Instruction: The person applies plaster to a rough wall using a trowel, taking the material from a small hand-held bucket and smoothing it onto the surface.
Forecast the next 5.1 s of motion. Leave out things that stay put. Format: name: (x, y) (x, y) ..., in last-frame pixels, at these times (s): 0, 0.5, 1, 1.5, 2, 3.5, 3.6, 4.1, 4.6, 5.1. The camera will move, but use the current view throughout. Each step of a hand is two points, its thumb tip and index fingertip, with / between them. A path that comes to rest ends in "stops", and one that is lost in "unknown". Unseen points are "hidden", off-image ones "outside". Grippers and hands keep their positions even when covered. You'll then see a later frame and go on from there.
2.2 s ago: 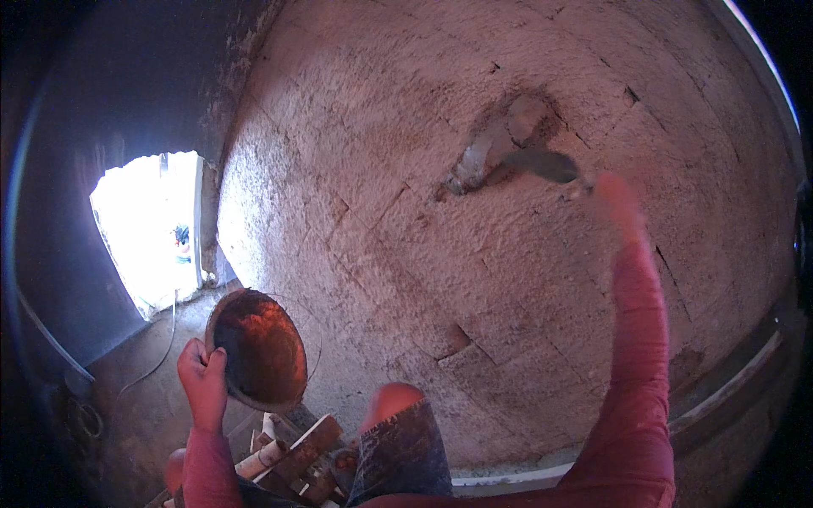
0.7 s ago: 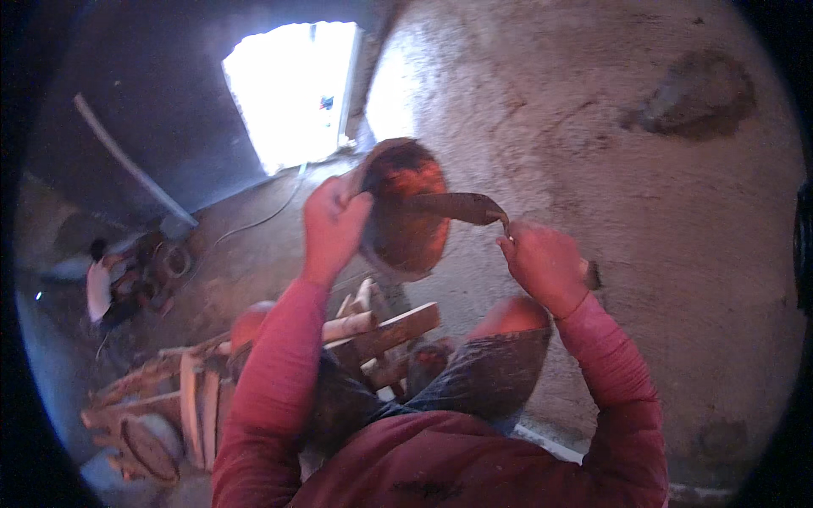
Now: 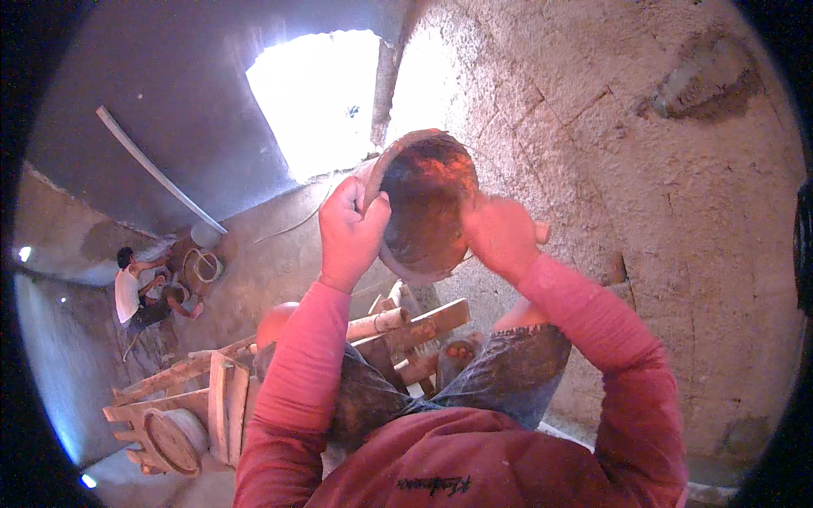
small orange plaster bucket: (422, 206) (391, 235) (392, 204) (379, 197) (401, 211) (423, 196) (426, 197) (428, 200) (434, 207) (418, 206)
wooden-handled pointed trowel: (445, 216) (440, 247) (459, 197) (439, 174) (418, 240) (739, 78) hidden (720, 80) (689, 71) (702, 66)
left hand: (379, 198)/(360, 213) (389, 212)/(384, 197) (386, 201)/(376, 199) (356, 198)/(348, 192) (373, 200)/(353, 217) (369, 188)/(349, 205) (369, 193)/(350, 209) (376, 192)/(358, 206) (382, 197)/(363, 212) (364, 198)/(346, 213)
right hand: (476, 225)/(479, 223) (461, 264)/(469, 260) (497, 212)/(509, 210) (494, 202)/(508, 200) (463, 249)/(476, 248) (755, 124)/(746, 124) (777, 141)/(768, 142) (712, 120)/(707, 137) (659, 81)/(668, 91) (667, 67)/(673, 78)

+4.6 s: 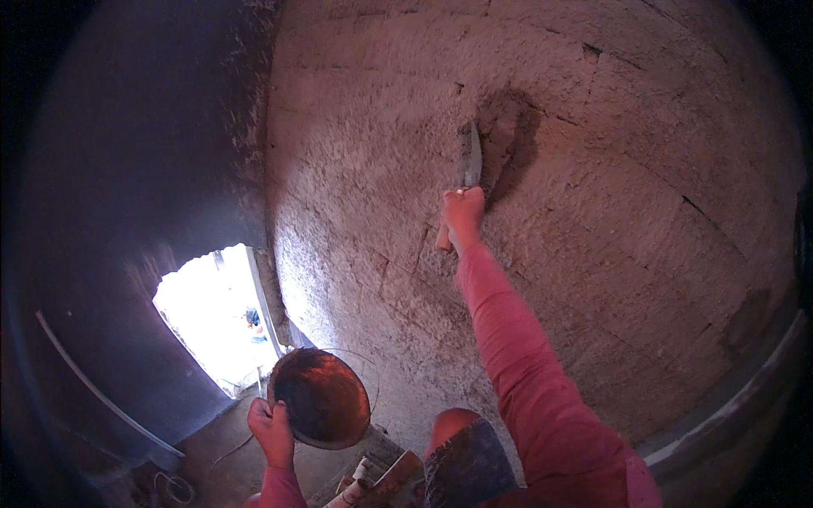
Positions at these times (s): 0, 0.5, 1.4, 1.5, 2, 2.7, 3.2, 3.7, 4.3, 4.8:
wooden-handled pointed trowel: (470, 159) (474, 148) (476, 181) (488, 160) (497, 153) (495, 150) (491, 173) (493, 148) (492, 147) (444, 266)
right hand: (450, 188)/(461, 190) (447, 175)/(456, 180) (477, 226)/(481, 235) (498, 204)/(503, 214) (512, 186)/(514, 198) (510, 185)/(514, 199) (507, 203)/(511, 214) (510, 178)/(514, 192) (509, 179)/(515, 193) (460, 296)/(465, 306)

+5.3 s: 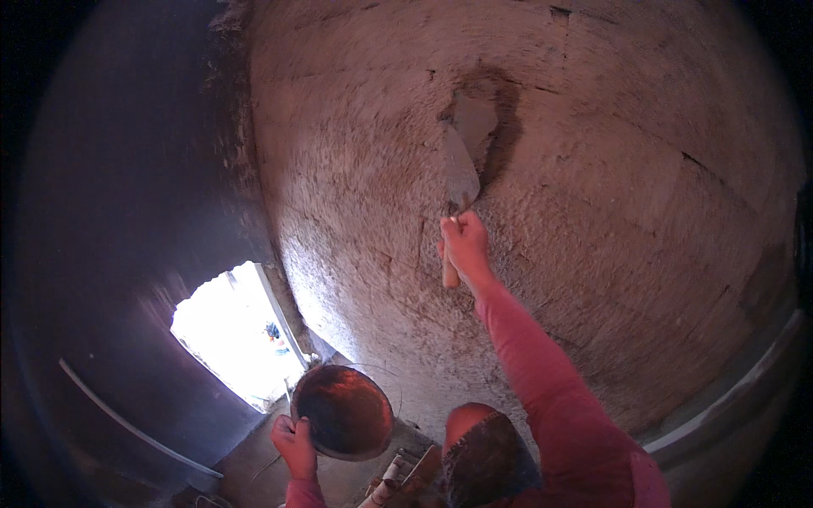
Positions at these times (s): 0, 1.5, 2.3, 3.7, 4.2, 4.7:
small orange plaster bucket: (342, 411) (337, 415) (329, 414) (296, 432) (287, 429) (294, 448)
wooden-handled pointed trowel: (461, 175) (474, 148) (458, 307) (293, 403) (283, 441) (295, 431)
left hand: (303, 421)/(293, 434) (298, 426)/(289, 437) (293, 425)/(285, 438) (259, 433)/(252, 427) (255, 433)/(246, 445) (268, 439)/(261, 429)
right hand: (445, 220)/(453, 228) (478, 186)/(470, 200) (471, 273)/(460, 283) (317, 422)/(311, 413) (316, 437)/(313, 434) (330, 441)/(321, 434)

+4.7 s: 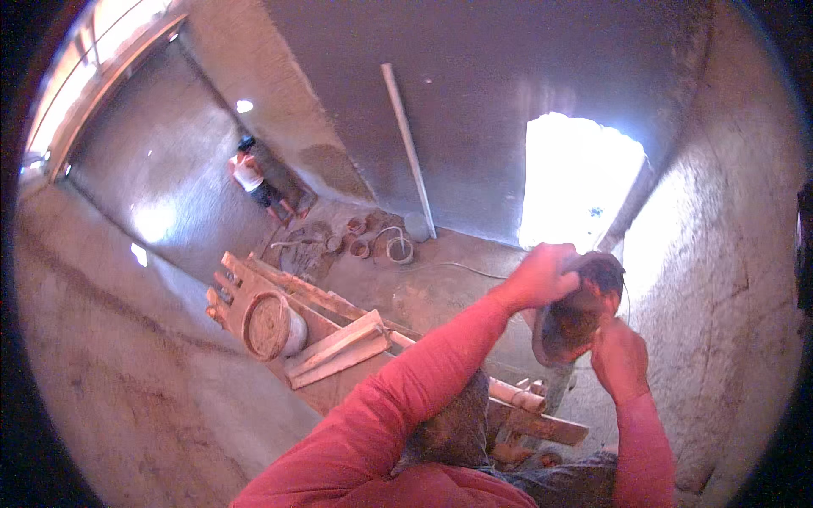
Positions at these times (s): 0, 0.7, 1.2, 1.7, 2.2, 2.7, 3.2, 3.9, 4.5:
small orange plaster bucket: (574, 309) (557, 302) (582, 283) (607, 312) (593, 273) (605, 295) (599, 266) (584, 288) (581, 269)
wooden-handled pointed trowel: (587, 298) (591, 285) (584, 310) (600, 327) (571, 310) (597, 309) (599, 310) (558, 319) (604, 286)
left hand: (571, 279)/(571, 265) (564, 277)/(563, 263) (567, 269)/(579, 252) (590, 292)/(608, 277) (565, 265)/(583, 243) (581, 292)/(588, 278) (564, 256)/(565, 243) (567, 271)/(559, 268) (587, 279)/(600, 252)
right hand: (596, 338)/(597, 325) (596, 319)/(602, 311) (599, 317)/(603, 314) (604, 334)/(603, 340) (582, 325)/(579, 337) (608, 335)/(606, 332) (612, 329)/(615, 330) (579, 340)/(577, 348) (623, 320)/(629, 325)

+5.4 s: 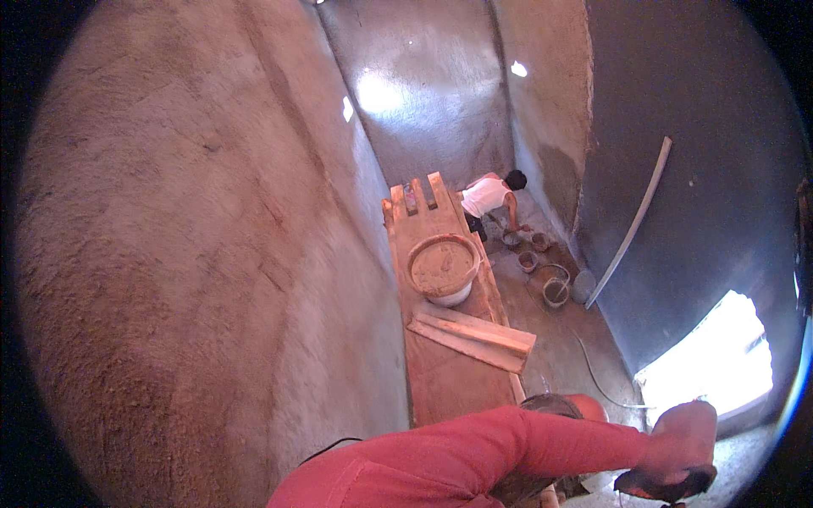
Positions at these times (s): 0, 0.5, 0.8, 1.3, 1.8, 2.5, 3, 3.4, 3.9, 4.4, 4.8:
small orange plaster bucket: (673, 455) (692, 427) (669, 429) (679, 435) (689, 443) (678, 431) (673, 488) (677, 458) (674, 495) (701, 445) (707, 456)
wooden-handled pointed trowel: hidden hidden (703, 459) (623, 473) (686, 471) (687, 469) (683, 482) (680, 492) outside (686, 476) (694, 493)
left hand: (680, 472)/(688, 465) (701, 431)/(713, 420) (689, 433)/(700, 426) (693, 433)/(699, 430) (682, 437)/(684, 431) (686, 391)/(690, 381) (685, 445)/(687, 428) (693, 409)/(691, 403) (681, 472)/(681, 466) (700, 400)/(698, 396) (695, 445)/(693, 440)
right hand: (667, 490)/(673, 489) (658, 483)/(652, 488) (674, 490)/(679, 496) (630, 485)/(621, 497) (662, 507)/outside (650, 492)/(653, 490) (627, 475)/(633, 470) outside outside outside unknown

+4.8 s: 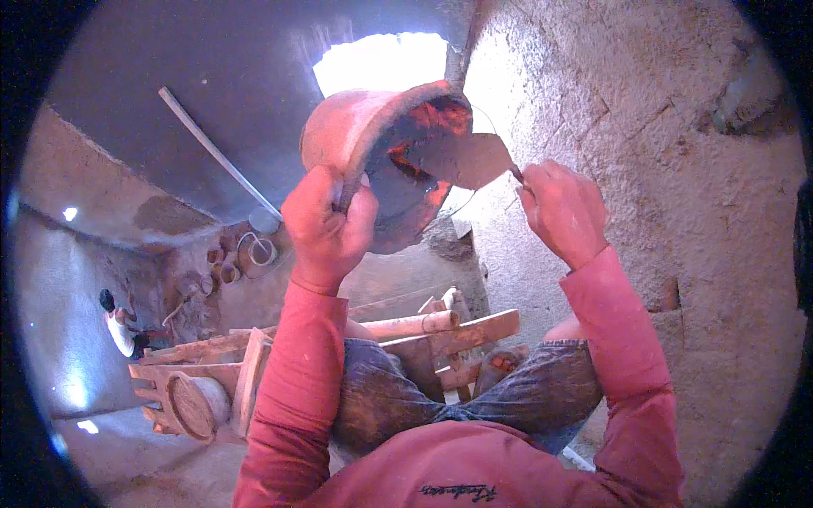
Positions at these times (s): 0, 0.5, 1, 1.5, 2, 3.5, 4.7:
small orange plaster bucket: (387, 163) (394, 157) (404, 138) (429, 124) (409, 164) (454, 195) (466, 217)
wooden-handled pointed trowel: (464, 160) (471, 182) (458, 205) (531, 159) (645, 324) (688, 334) (688, 317)
left hand: (360, 186)/(347, 192) (366, 177)/(351, 184) (389, 153)/(373, 162) (362, 127)/(361, 140) (345, 146)/(343, 156) (400, 171)/(378, 190) (412, 192)/(390, 208)
right hand: (528, 192)/(533, 185) (549, 198)/(549, 195) (516, 219)/(518, 212) (550, 207)/(559, 202) (630, 356)/(635, 358) (691, 360)/(694, 371) (686, 349)/(686, 359)

